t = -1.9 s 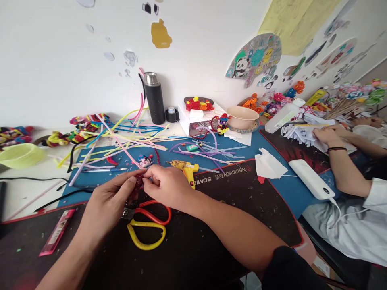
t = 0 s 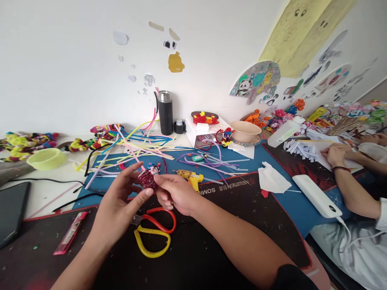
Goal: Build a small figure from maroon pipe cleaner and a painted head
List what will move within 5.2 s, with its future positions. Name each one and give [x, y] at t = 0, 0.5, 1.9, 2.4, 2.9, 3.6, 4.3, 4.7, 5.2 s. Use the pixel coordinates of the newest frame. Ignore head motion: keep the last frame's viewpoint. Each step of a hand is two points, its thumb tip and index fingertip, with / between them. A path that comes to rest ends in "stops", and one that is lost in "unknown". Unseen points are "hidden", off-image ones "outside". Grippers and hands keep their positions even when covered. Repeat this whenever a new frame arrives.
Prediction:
left hand: [153, 184]/[144, 164] [156, 188]/[149, 167] [154, 194]/[151, 175] [157, 196]/[152, 170] [156, 195]/[149, 178] [153, 191]/[148, 167] unknown
right hand: [150, 174]/[160, 189] [148, 177]/[159, 193] [151, 173]/[162, 190] [147, 179]/[151, 186] [148, 180]/[151, 186] [145, 182]/[145, 182] [142, 185]/[148, 187] [139, 186]/[147, 189] [147, 180]/[145, 184]

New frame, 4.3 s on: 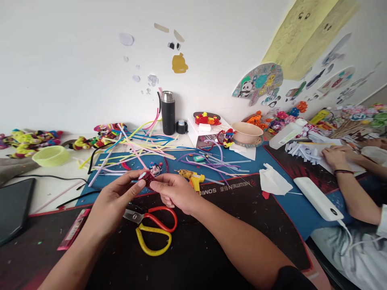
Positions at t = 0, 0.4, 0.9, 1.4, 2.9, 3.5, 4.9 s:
maroon pipe cleaner figure body: [147, 178] [144, 182] [145, 180] [144, 179] [140, 177] [144, 178] [116, 167]
right hand: [145, 184]/[150, 186] [142, 185]/[149, 188] [149, 178]/[147, 182] [150, 175]/[156, 188] [149, 178]/[156, 181] [152, 182]/[155, 181] [155, 179]/[160, 186]

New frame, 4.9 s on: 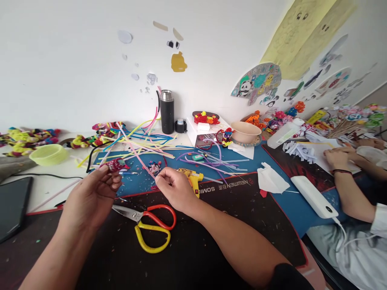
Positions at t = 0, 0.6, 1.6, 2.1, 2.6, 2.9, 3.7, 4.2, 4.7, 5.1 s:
maroon pipe cleaner figure body: [115, 166] [121, 168] [145, 178] [142, 175] [142, 176] [143, 175] [143, 176] [144, 179] [145, 178] [146, 176]
left hand: [114, 166]/[107, 168] [123, 167]/[117, 170] [149, 180]/[144, 170] [142, 174]/[141, 171] [149, 175]/[141, 174] [147, 176]/[140, 173] [145, 175]/[141, 171] [144, 179]/[143, 178] stops
right hand: [155, 177]/[160, 184] [141, 179]/[149, 180] [149, 174]/[151, 180] [146, 179]/[151, 184] [146, 179]/[149, 185] [146, 179]/[152, 188] [144, 182]/[145, 173] [143, 184]/[144, 174] [144, 179]/[142, 174] [141, 185]/[141, 175]

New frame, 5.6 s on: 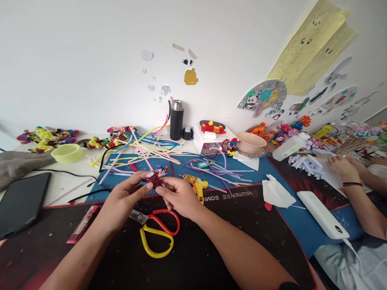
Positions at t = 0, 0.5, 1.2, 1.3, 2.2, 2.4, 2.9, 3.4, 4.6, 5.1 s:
maroon pipe cleaner figure body: [154, 179] [151, 179] [147, 179] [150, 180] [162, 194] [168, 201] [172, 205] [174, 207] [168, 184] [168, 185]
left hand: [155, 183]/[154, 176] [159, 185]/[150, 179] [157, 181]/[152, 180] [159, 183]/[152, 181] [169, 198]/[167, 191] [175, 205]/[175, 199] [178, 208]/[180, 205] [176, 208]/[181, 206] [168, 191]/[165, 180] [170, 188]/[168, 181]
right hand: [150, 187]/[150, 185] [153, 185]/[151, 186] [161, 175]/[158, 181] [163, 173]/[159, 180] [167, 168]/[165, 178] [167, 168]/[167, 179] [163, 171]/[160, 182] [164, 173]/[159, 184] [171, 166]/[172, 182] [169, 167]/[171, 180]

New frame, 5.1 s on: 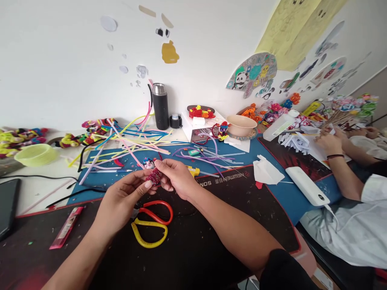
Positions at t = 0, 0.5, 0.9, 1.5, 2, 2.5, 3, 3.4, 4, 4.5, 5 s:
maroon pipe cleaner figure body: [155, 177] [157, 180] [151, 177] [150, 177] [151, 180] [150, 179] [149, 179] [107, 166] [124, 169] stops
yellow hot glue gun: [193, 171] [193, 171] [193, 171] [193, 171] [193, 171] [193, 171] [193, 171] [193, 171] [193, 171] [188, 173] [182, 167]
left hand: [156, 180]/[156, 173] [158, 187]/[157, 174] [154, 182]/[148, 171] [154, 179]/[155, 176] [155, 179]/[158, 178] [155, 179]/[156, 181] [158, 180]/[157, 182] [123, 168]/[119, 168] [131, 170]/[128, 170] [129, 170]/[125, 169] [128, 169]/[125, 171]
right hand: [152, 159]/[159, 172] [146, 165]/[157, 171] [156, 155]/[154, 169] [150, 160]/[154, 169] [144, 170]/[150, 172] [145, 166]/[151, 173] [143, 171]/[148, 171] [146, 163]/[151, 168] [174, 166]/[185, 175] [182, 186]/[197, 190] [182, 175]/[189, 182]

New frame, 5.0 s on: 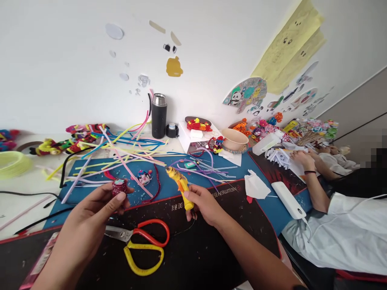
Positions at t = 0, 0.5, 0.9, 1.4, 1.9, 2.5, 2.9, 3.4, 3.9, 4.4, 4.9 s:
yellow hot glue gun: [181, 184] [159, 166] [161, 171] [164, 175] [165, 174] [163, 179] stops
left hand: [128, 191]/[120, 188] [123, 186]/[113, 182] [128, 188]/[118, 183] [134, 192]/[121, 184] stops
right hand: [181, 192]/[185, 198] [159, 184]/[160, 186] [166, 175]/[163, 189] [169, 177]/[159, 193] [164, 179]/[159, 195] [156, 185]/[162, 201] [154, 187]/[163, 203] [154, 187]/[167, 205] [153, 189]/[166, 205] stops

